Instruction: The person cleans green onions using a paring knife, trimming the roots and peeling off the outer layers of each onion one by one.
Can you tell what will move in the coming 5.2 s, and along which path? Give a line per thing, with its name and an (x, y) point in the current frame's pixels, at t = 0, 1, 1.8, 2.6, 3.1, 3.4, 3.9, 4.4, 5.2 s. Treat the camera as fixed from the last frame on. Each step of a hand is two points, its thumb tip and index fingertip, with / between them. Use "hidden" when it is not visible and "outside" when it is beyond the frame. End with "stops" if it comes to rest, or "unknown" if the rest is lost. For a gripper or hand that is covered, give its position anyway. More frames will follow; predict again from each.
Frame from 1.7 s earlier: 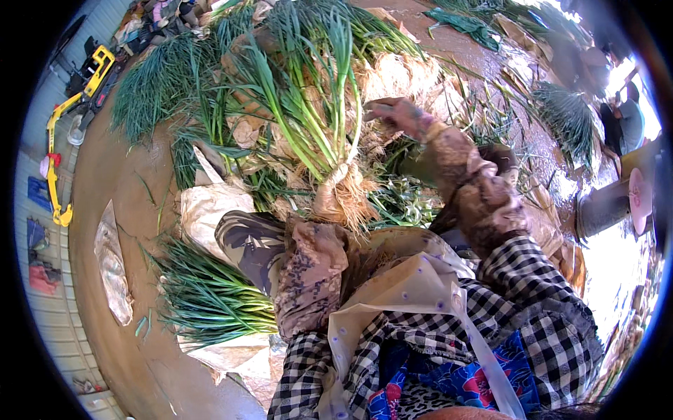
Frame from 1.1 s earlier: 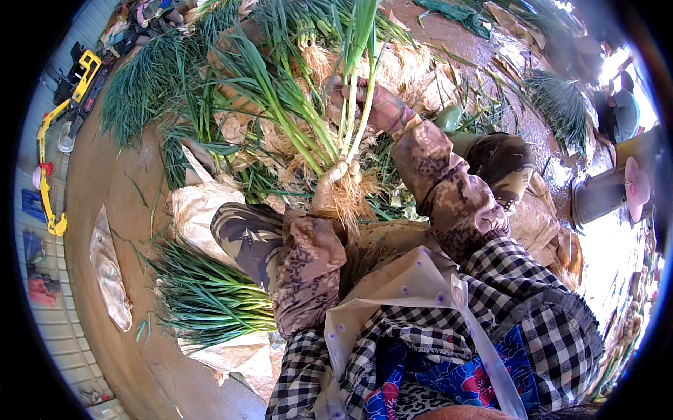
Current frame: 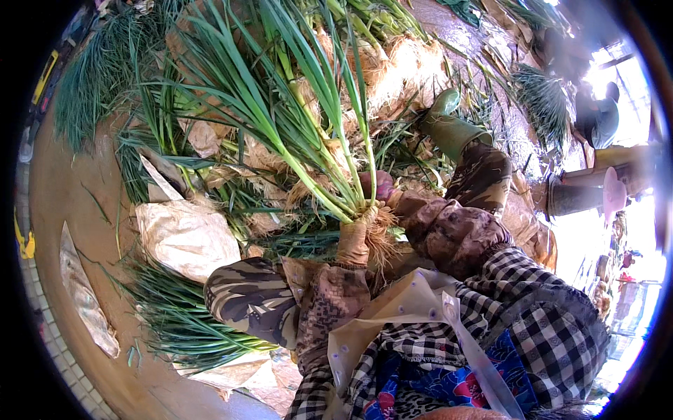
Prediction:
bunch of green onions: (313, 131) (309, 100) (333, 98) (330, 94) (298, 101) (324, 102) (327, 99) (326, 102) (331, 100)
left hand: (376, 207)/(377, 201) (383, 198)/(357, 167) (333, 189)/(336, 158) (345, 183)/(325, 155) (318, 183)/(318, 174) (339, 172)/(332, 154) (345, 179)/(330, 159) (340, 178)/(328, 159) (345, 183)/(333, 167)
right hand: (352, 185)/(347, 183) (339, 145)/(321, 110) (357, 128)/(358, 129) (357, 109)/(353, 114) (372, 218)/(363, 217) (394, 176)/(388, 161) (382, 205)/(373, 195) (376, 156)/(378, 143) (359, 202)/(364, 195)

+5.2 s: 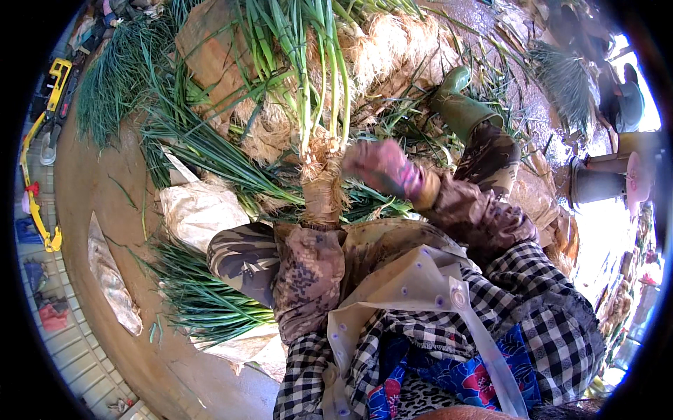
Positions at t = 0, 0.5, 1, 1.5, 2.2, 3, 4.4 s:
left hand: (337, 159)/(327, 145) (330, 159)/(326, 143) (330, 164)/(330, 147) (322, 162)/(333, 150) (331, 167)/(341, 155) (345, 167)/(337, 148) (353, 159)/(343, 141)
right hand: (348, 176)/(353, 169) (345, 120)/(338, 115) (330, 162)/(338, 158) (359, 136)/(353, 133) (339, 142)/(335, 136) (367, 80)/(364, 63) (398, 133)/(399, 122)

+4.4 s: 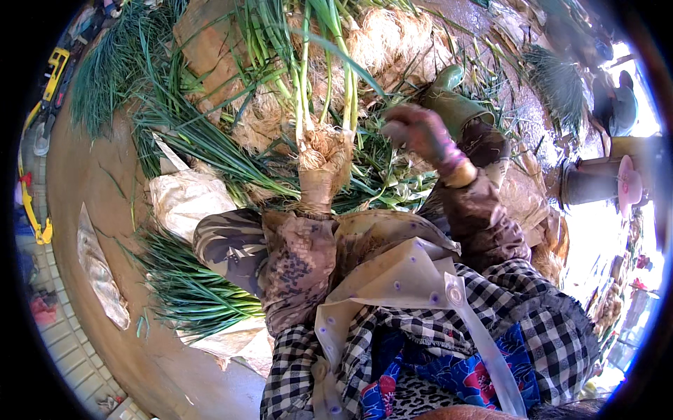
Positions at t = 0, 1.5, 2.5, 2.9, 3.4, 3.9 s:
bunch of green onions: (319, 73) (316, 79) (345, 88) (358, 61) (342, 85) (333, 98)
left hand: (344, 149)/(335, 130) (323, 145)/(323, 137) (295, 101)/(301, 101) (358, 197)/(358, 197) (359, 140)/(364, 132) (380, 169)/(382, 154)
right hand: (390, 125)/(392, 114) (331, 120)/(324, 117) (377, 146)/(365, 152) (380, 117)/(375, 119) (361, 142)/(354, 141) (343, 94)/(351, 67)

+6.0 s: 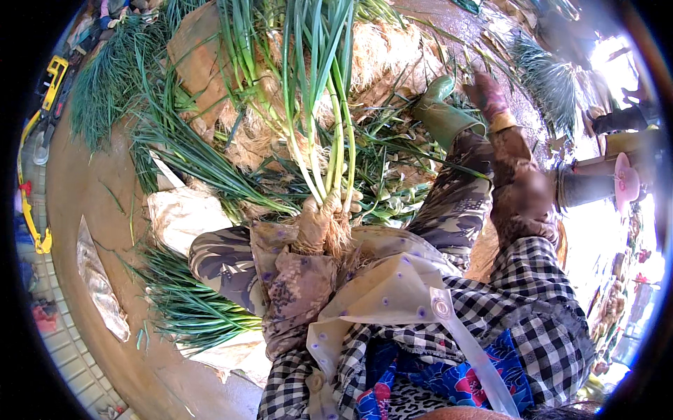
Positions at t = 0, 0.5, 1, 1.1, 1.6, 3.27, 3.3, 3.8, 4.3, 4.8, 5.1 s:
bunch of green onions: (321, 121) (311, 123) (311, 122) (314, 123) (314, 128) (284, 144) (286, 145) (280, 143) (235, 168) (265, 151) (263, 158)
single green onion: hidden hidden hidden hidden hidden (308, 124) (308, 125) (317, 119) (399, 67) (294, 116) (317, 125)
left hand: (340, 189)/(353, 189) (327, 194)/(332, 183) (332, 194)/(329, 185) (337, 195)/(334, 187) (332, 190)/(336, 183) (323, 183)/(335, 180) (325, 185)/(334, 185) (327, 176)/(327, 175) (277, 180)/(287, 166) (322, 180)/(321, 174) (299, 173)/(309, 165)
right hand: (464, 86)/(467, 70) (401, 58)/(395, 56) (351, 96)/(348, 78) (331, 97)/(338, 87) (425, 84)/(429, 74) (305, 161)/(300, 159) (301, 161)/(298, 159) (309, 148)/(307, 145) (378, 84)/(368, 87) (304, 163)/(310, 145) (316, 165)/(320, 168)

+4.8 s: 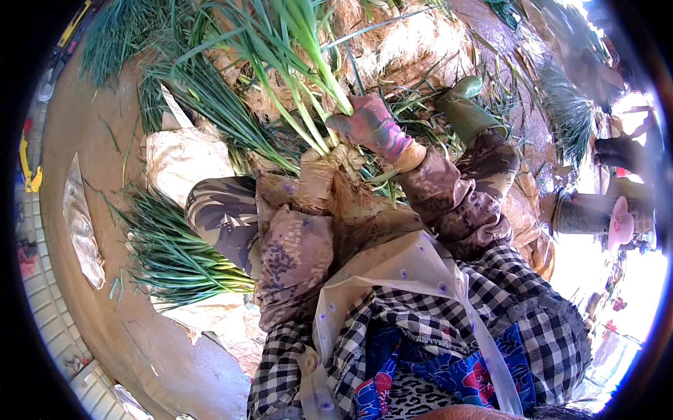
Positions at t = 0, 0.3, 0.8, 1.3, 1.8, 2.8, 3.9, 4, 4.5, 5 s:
bunch of green onions: (289, 105) (288, 111) (265, 119) (256, 122) (274, 114) (257, 135) (268, 132) (274, 130) (273, 121) (261, 128)
single green onion: (328, 76) (357, 88) (426, 88) (360, 86) (350, 66) (294, 53) (294, 80) (306, 81) (317, 83) (296, 83)
long green onion leaf: hidden hidden hidden hidden hidden hidden (378, 77) (422, 70) hidden hidden
left hand: (342, 146)/(342, 140) (323, 133)/(334, 127) (303, 129)/(312, 119) (301, 131)/(305, 120) (331, 141)/(334, 122) (309, 137)/(310, 124) (311, 133)/(312, 124) (315, 130)/(315, 121) (307, 132)/(307, 129) (299, 131)/(305, 128)
right hand: (329, 125)/(337, 109) (347, 127)/(349, 131) (405, 113)/(404, 110) (361, 125)/(361, 119) (337, 107)/(348, 93) (345, 107)/(333, 110) (476, 68)/(464, 79) (486, 80)/(474, 85) (327, 113)/(324, 101) (379, 149)/(372, 133)

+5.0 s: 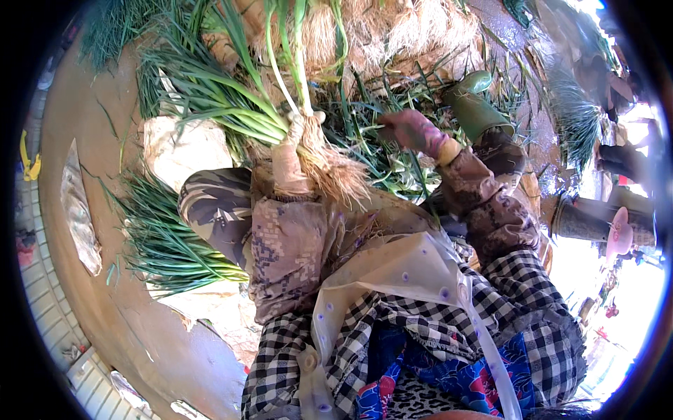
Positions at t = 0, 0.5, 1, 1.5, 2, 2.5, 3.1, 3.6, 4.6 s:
bunch of green onions: (261, 113) (276, 112) (269, 119) (274, 112) (258, 117) (239, 115) (200, 84) (230, 95) (241, 80)
thin green onion: hidden hidden hidden (300, 67) (368, 45) (426, 82) hidden hidden hidden
left hand: (300, 118)/(307, 114) (317, 125)/(330, 121) (318, 121)/(323, 118) (327, 125)/(333, 121) (325, 123)/(328, 113) (289, 125)/(299, 107) (240, 85)/(250, 60) (262, 94)/(276, 75) (284, 89)/(291, 88)
right hand: (382, 139)/(377, 123) (308, 100)/(308, 95) (305, 105)/(310, 94) (313, 79)/(318, 73) (383, 75)/(378, 75) (457, 52)/(454, 48) (443, 68)/(446, 58) (341, 56)/(342, 53) outside

